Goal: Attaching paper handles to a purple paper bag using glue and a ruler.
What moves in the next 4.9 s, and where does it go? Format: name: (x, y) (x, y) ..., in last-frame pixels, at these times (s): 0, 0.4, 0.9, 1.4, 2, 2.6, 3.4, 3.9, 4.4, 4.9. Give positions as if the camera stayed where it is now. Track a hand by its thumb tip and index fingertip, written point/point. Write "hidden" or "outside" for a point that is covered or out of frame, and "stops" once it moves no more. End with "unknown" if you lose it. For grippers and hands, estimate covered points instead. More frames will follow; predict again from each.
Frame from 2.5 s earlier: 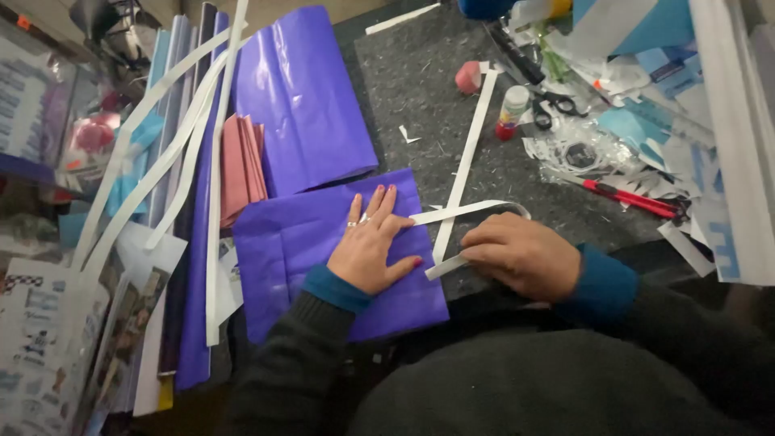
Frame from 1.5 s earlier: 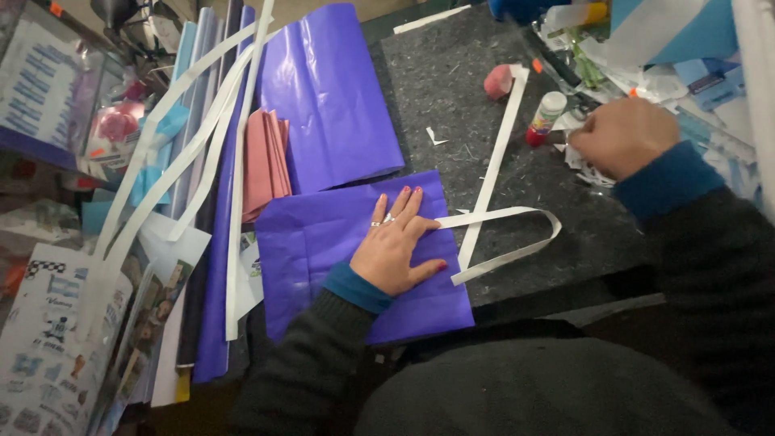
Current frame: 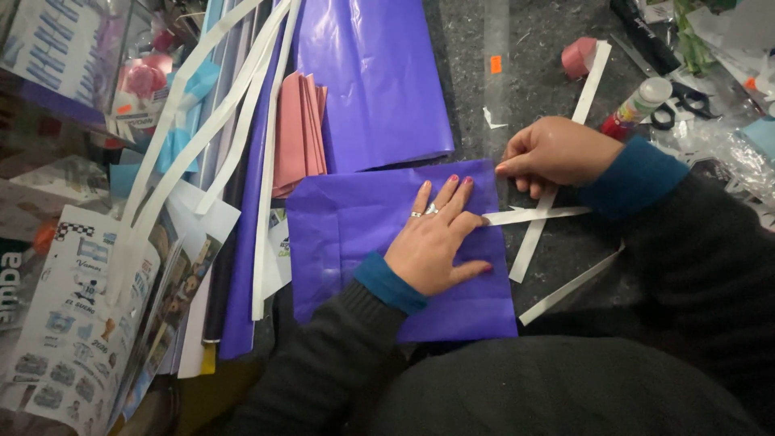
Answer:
clear ruler with orange sticker: (496, 85) (485, 99) (483, 102) (488, 102) (490, 103) (490, 104) (489, 104) (494, 99) (500, 93) (507, 89)
right hand: (498, 170)/(511, 182) (497, 172)/(507, 180) (497, 175)/(508, 180) (498, 174)/(508, 180) (497, 175)/(511, 179) (497, 176)/(512, 181) (497, 173)/(511, 180) (500, 167)/(510, 174) (507, 162)/(518, 168) (512, 161)/(524, 154)

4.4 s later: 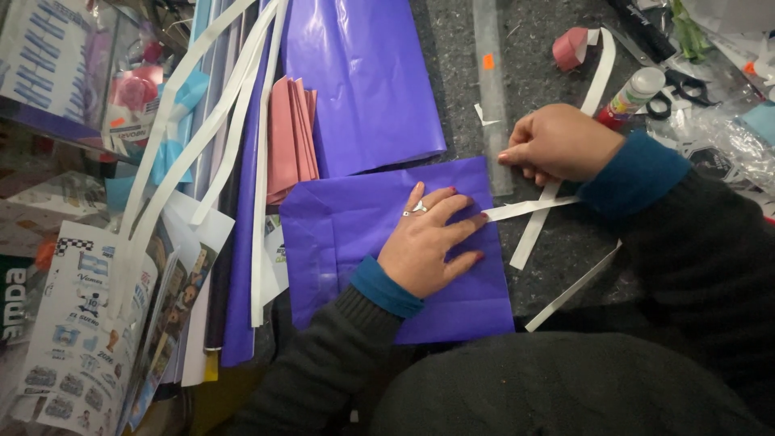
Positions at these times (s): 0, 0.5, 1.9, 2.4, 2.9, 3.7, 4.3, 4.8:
white paper handle strip: (559, 201) (562, 201) (515, 199) (520, 201) (530, 197) (533, 206) (509, 211) (511, 211)
clear ruler with orange sticker: (490, 90) (497, 86) (507, 89) stops
purple paper bag: (380, 248) (380, 248) (380, 248) (395, 240) (399, 244) (399, 238) (400, 235) (394, 233)
left hand: (476, 260)/(483, 220) (477, 259)/(484, 219) (474, 253)/(508, 226) (481, 252)/(496, 234) (486, 265)/(516, 264) (481, 250)/(497, 247) (474, 251)/(498, 242) (476, 228)/(489, 217)
right hand: (501, 158)/(513, 165) (506, 158)/(518, 150) (536, 217)/(534, 203) (543, 218)/(537, 204) (550, 214)/(539, 196) (555, 215)/(546, 199) (544, 227)/(520, 212) (538, 223)/(514, 211)

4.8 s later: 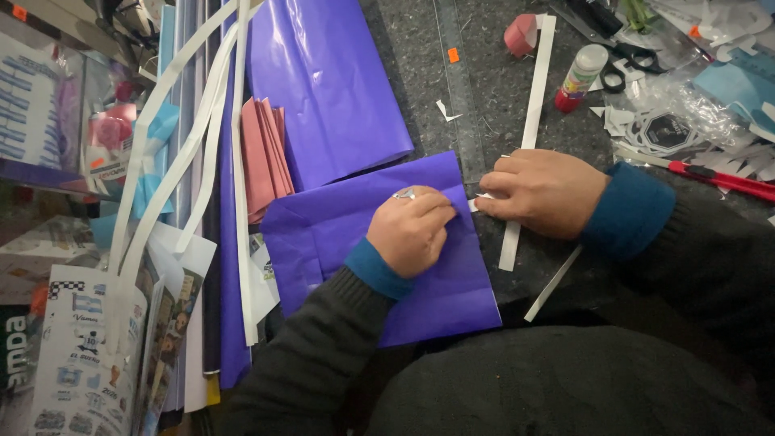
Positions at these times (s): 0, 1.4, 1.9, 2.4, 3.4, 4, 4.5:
white paper handle strip: (476, 205) (475, 208) (473, 207) (474, 205) (524, 190) (514, 194) (511, 194)
clear ruler with orange sticker: (459, 81) (459, 81) (459, 81) (459, 81) (447, 83) (436, 92) (433, 94)
left hand: (443, 225)/(454, 214) (452, 236)/(456, 226) (455, 237)/(456, 227) (449, 237)/(458, 221) stops
right hand: (503, 214)/(479, 204) (501, 218)/(476, 208) (501, 217)/(475, 208) (511, 213)/(476, 203) (453, 123)/(479, 95) (451, 134)/(456, 138) (450, 138)/(455, 141)

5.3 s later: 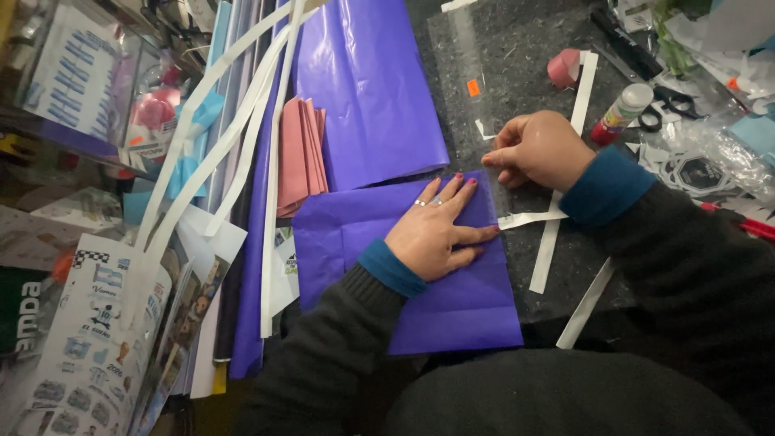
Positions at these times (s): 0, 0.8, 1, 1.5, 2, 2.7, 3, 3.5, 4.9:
white paper handle strip: (545, 217) (544, 218) (544, 217) (543, 218) (541, 218) (515, 223) (510, 223) stops
right hand: (486, 159)/(494, 159) (484, 159)/(499, 160) (484, 160)/(498, 159) (484, 160)/(498, 160) (481, 161)/(498, 160) (525, 230)/(519, 213) (544, 240)/(516, 229) stops

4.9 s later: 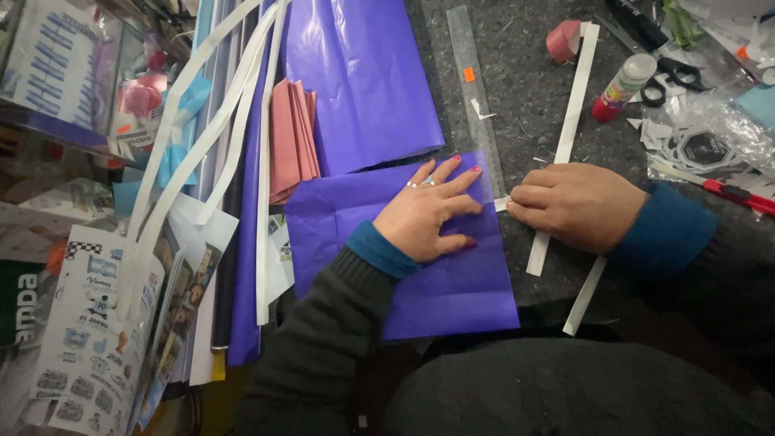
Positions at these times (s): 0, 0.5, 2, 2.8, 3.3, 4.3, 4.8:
white paper handle strip: (501, 203) (502, 203) (564, 194) (527, 203) (505, 204) stops
right hand: (539, 225)/(508, 210) (537, 225)/(506, 210) (600, 248)/(573, 220) (557, 240)/(538, 218) (545, 223)/(516, 204) stops

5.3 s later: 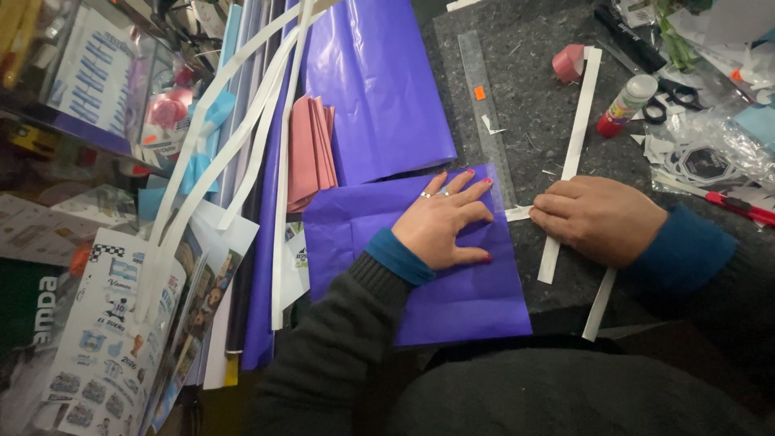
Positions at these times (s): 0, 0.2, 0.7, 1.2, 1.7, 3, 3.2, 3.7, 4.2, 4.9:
left hand: (487, 260)/(486, 221) (486, 261)/(486, 220) (485, 260)/(484, 221) (486, 259)/(485, 220) (487, 257)/(483, 218) (487, 259)/(485, 187) (487, 259)/(486, 186) (486, 260)/(486, 188) (486, 260)/(483, 205) (485, 261)/(489, 217)
right hand: (557, 231)/(530, 216) (558, 233)/(529, 216) (548, 232)/(508, 214) (550, 232)/(507, 213) (546, 232)/(504, 212) (551, 236)/(519, 217) (551, 235)/(526, 217) stops

